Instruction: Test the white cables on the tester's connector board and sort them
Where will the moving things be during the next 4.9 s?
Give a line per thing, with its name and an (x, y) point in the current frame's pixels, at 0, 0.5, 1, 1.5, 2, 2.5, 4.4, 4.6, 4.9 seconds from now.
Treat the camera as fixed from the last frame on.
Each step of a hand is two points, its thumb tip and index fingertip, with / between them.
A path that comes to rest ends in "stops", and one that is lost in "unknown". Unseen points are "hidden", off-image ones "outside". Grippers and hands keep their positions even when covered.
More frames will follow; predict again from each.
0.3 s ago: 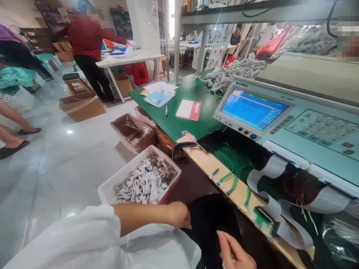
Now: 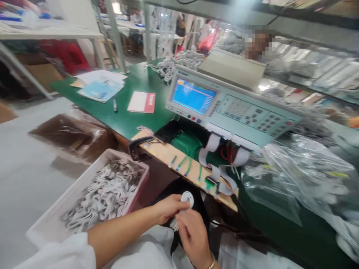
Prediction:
coiled white cable: (184, 206) (200, 234) (202, 237) (218, 236) (214, 236) (213, 234) hidden hidden hidden
left hand: (193, 205)/(192, 208) (210, 240)/(207, 220) (211, 215)/(211, 215) (212, 208)/(206, 208) (212, 204)/(205, 205) (214, 203)/(207, 206) unknown
right hand: (180, 221)/(174, 215) (212, 224)/(208, 221) (217, 224)/(213, 214) (220, 210)/(216, 206) (222, 210)/(218, 206) (223, 218)/(218, 210) outside outside outside

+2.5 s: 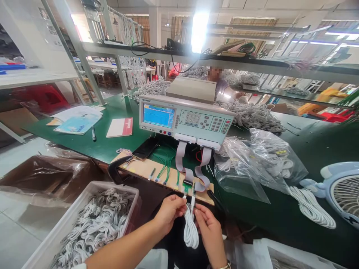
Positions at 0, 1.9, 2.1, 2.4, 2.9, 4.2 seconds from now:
coiled white cable: hidden hidden outside (220, 252) (173, 219) (191, 218)
coiled white cable: hidden hidden hidden (240, 252) (207, 235) (192, 241)
right hand: (196, 210)/(194, 206) outside outside outside/(241, 268) (220, 228)/(221, 232) (193, 201)/(192, 202)

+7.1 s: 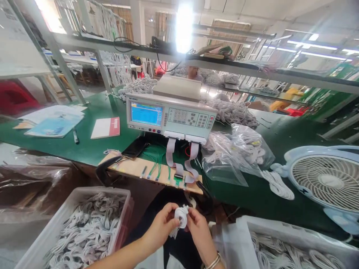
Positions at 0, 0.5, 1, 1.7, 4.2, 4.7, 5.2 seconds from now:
coiled white cable: (179, 220) (185, 211) (187, 210) (181, 208) hidden hidden hidden
left hand: (182, 220)/(181, 213) (179, 214)/(193, 204) (180, 209)/(192, 202) (177, 188)/(174, 194) unknown
right hand: (185, 211)/(182, 207) (184, 195)/(182, 194) (185, 193)/(183, 192) (184, 198)/(184, 196) outside outside outside/(271, 247)

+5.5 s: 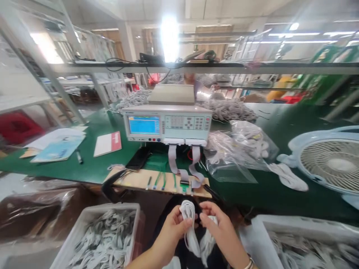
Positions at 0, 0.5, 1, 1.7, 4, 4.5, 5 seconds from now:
coiled white cable: (190, 224) (184, 230) (195, 222) (190, 221) hidden hidden hidden
coiled white cable: (208, 241) (206, 240) (203, 240) (206, 243) (184, 215) (180, 224) (196, 237)
left hand: (194, 218)/(195, 209) (185, 207)/(189, 211) (186, 201)/(184, 206) (185, 197)/(183, 203) (157, 224)/(156, 231) (179, 210)/(185, 216) (186, 217)/(192, 224)
right hand: (202, 214)/(199, 208) (192, 221)/(189, 213) (192, 200)/(190, 198) (196, 205)/(194, 204) (166, 231)/(162, 231) (191, 209)/(189, 204) (196, 211)/(194, 215)

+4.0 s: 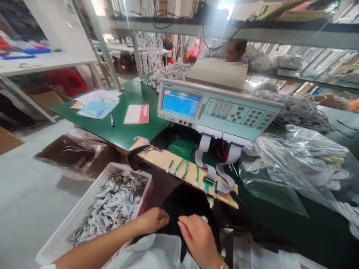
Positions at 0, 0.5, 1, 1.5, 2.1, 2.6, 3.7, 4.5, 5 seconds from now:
coiled white cable: (204, 220) (198, 227) (218, 255) (211, 225) (213, 224) (214, 225) (211, 212) hidden hidden
left hand: (172, 213)/(170, 218) (201, 213)/(206, 221) (213, 230)/(216, 239) (207, 208)/(207, 208) (208, 202)/(205, 204) (210, 203)/(207, 208) (209, 189)/(213, 199) unknown
right hand: (182, 227)/(177, 223) (214, 218)/(211, 209) (223, 225)/(218, 227) (221, 219)/(219, 212) (219, 208)/(215, 205) (221, 214)/(216, 210) unknown

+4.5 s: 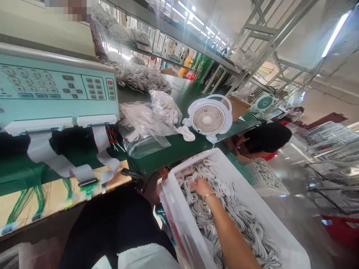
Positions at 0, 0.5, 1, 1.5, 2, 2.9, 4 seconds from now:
coiled white cable: hidden hidden hidden (88, 219) (100, 228) (114, 211) (110, 210)
coiled white cable: hidden hidden hidden (124, 227) (123, 233) (122, 218) (125, 218)
right hand: (187, 181)/(189, 183) (192, 198)/(190, 195) unknown

